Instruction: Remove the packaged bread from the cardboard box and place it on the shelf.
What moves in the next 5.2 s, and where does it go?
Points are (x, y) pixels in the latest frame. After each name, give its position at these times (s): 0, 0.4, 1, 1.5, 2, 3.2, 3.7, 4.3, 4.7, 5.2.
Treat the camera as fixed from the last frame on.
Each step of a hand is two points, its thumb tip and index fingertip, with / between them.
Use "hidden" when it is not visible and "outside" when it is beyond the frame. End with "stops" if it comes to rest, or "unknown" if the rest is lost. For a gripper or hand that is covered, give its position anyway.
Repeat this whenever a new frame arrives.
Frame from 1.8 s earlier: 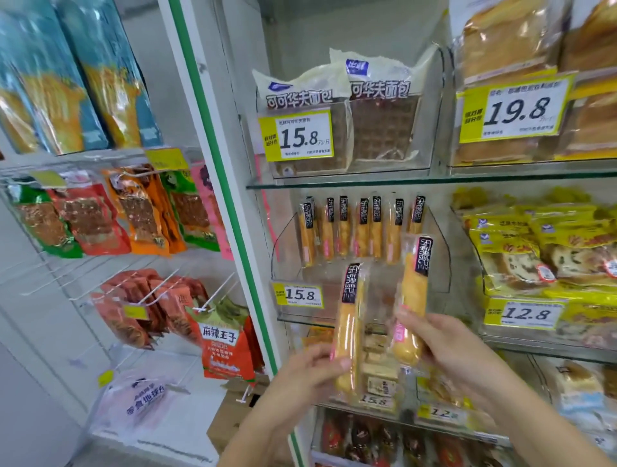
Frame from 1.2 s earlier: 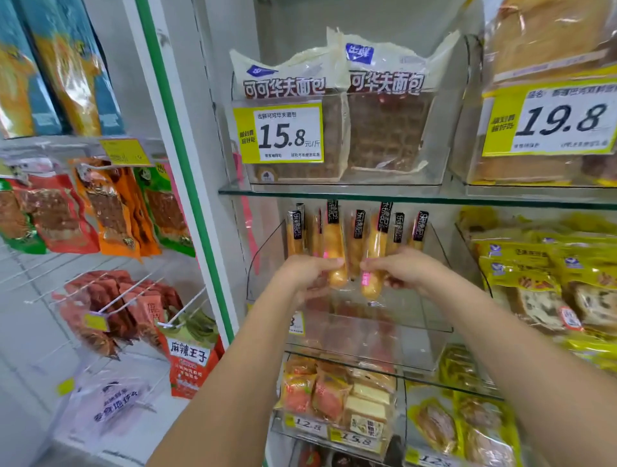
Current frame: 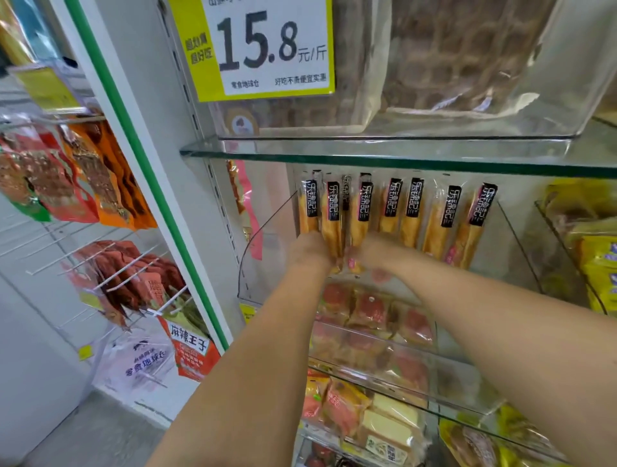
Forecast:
left hand: (325, 255)/(317, 249) (316, 256)/(312, 249) outside/(262, 451) outside outside outside outside outside outside outside
right hand: (346, 247)/(364, 261) (354, 232)/(374, 252) (316, 387)/(358, 442) outside outside outside outside outside outside outside

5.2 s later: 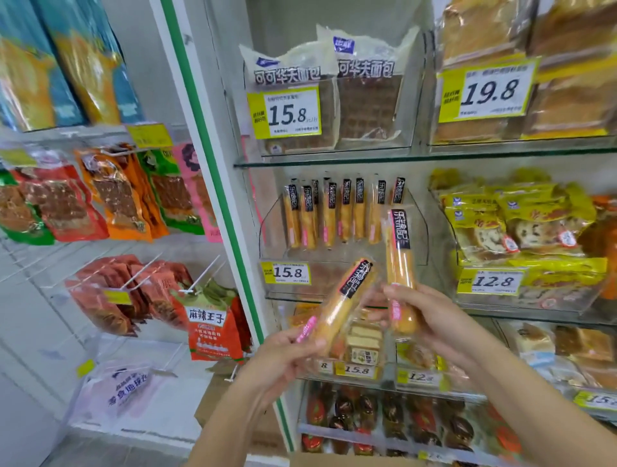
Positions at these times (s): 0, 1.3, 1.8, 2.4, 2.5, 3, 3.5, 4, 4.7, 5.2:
wrapped bread stick with black label: (337, 306) (344, 213) stops
wrapped bread stick with black label: (401, 270) (362, 220) (360, 220) (363, 217) stops
left hand: (328, 345)/(333, 337) (338, 234)/(339, 233) (327, 226)/(329, 229) (329, 226)/(326, 220) (335, 221)/(330, 212) (310, 413)/(304, 423) outside outside outside outside
right hand: (382, 292)/(369, 290) (356, 227)/(366, 232) (353, 228)/(367, 232) (358, 214)/(375, 227) (354, 202)/(370, 221) (341, 380)/(353, 387) outside outside outside outside

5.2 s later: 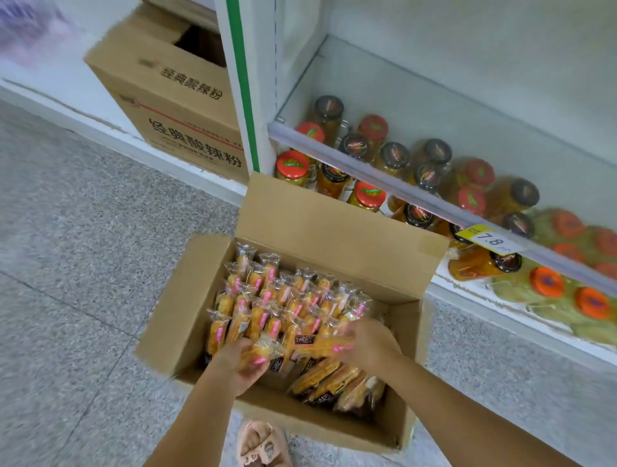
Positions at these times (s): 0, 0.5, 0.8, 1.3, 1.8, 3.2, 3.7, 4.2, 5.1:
wrapped bread stick with black label: (256, 354) (260, 333) hidden hidden hidden hidden hidden hidden hidden
wrapped bread stick with black label: (323, 345) (375, 285) hidden hidden hidden hidden hidden hidden hidden
left hand: (258, 342)/(255, 345) (302, 344)/(273, 318) unknown
right hand: (336, 351)/(343, 339) (478, 325)/(431, 333) unknown

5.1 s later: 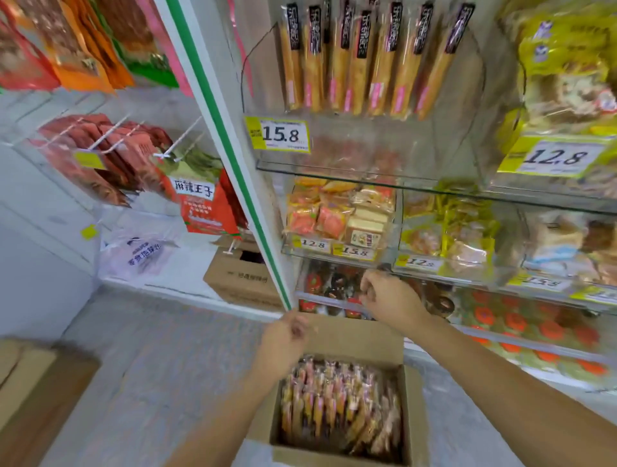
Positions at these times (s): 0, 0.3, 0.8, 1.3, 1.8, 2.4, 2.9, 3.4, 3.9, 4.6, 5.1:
wrapped bread stick with black label: hidden hidden (287, 406) (286, 414) (286, 411) (289, 399) (291, 353) (270, 260) (289, 159) (295, 46) (299, 60)
wrapped bread stick with black label: hidden hidden (296, 400) (293, 409) (299, 399) (316, 378) (337, 342) (384, 267) (364, 139) (347, 23) (310, 65)
left hand: (310, 330)/(312, 330) (300, 379)/(299, 383) (295, 405)/(285, 396) (284, 405)/(287, 396) (284, 408)/(286, 403) (285, 396)/(275, 396) (276, 385)/(286, 376) (247, 322)/(263, 288) (292, 218)/(303, 206) (308, 81)/(301, 85) (297, 93)/(288, 95)
right hand: (363, 293)/(366, 293) (367, 365)/(367, 357) (322, 396)/(327, 374) (296, 409)/(290, 392) (304, 398)/(309, 390) (333, 385)/(334, 383) (324, 376)/(327, 355) (372, 295)/(360, 265) (340, 163)/(329, 169) (340, 28)/(371, 32) (305, 91)/(323, 85)

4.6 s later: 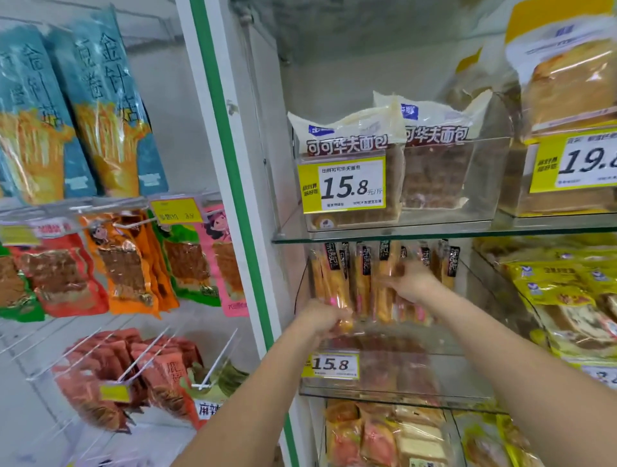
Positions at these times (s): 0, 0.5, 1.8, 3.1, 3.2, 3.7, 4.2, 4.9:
wrapped bread stick with black label: (336, 287) (333, 288) (321, 284) hidden hidden hidden hidden hidden
wrapped bread stick with black label: (385, 281) (350, 299) (351, 291) hidden hidden hidden hidden hidden
left hand: (351, 313)/(340, 310) (334, 313)/(323, 312) (339, 306)/(329, 310) outside outside outside outside outside
right hand: (372, 275)/(392, 271) (342, 312)/(354, 304) (339, 295)/(359, 294) outside outside outside outside outside

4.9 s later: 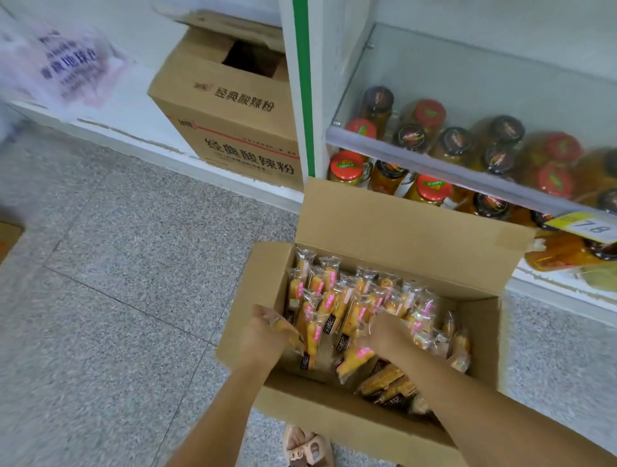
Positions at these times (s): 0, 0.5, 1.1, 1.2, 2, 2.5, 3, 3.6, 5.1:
wrapped bread stick with black label: (283, 329) (374, 273) hidden hidden hidden hidden hidden hidden hidden
wrapped bread stick with black label: (355, 358) (524, 287) hidden hidden hidden hidden hidden hidden hidden
left hand: (284, 328)/(274, 316) (336, 364)/(348, 327) unknown
right hand: (354, 337)/(372, 340) outside/(542, 310) unknown

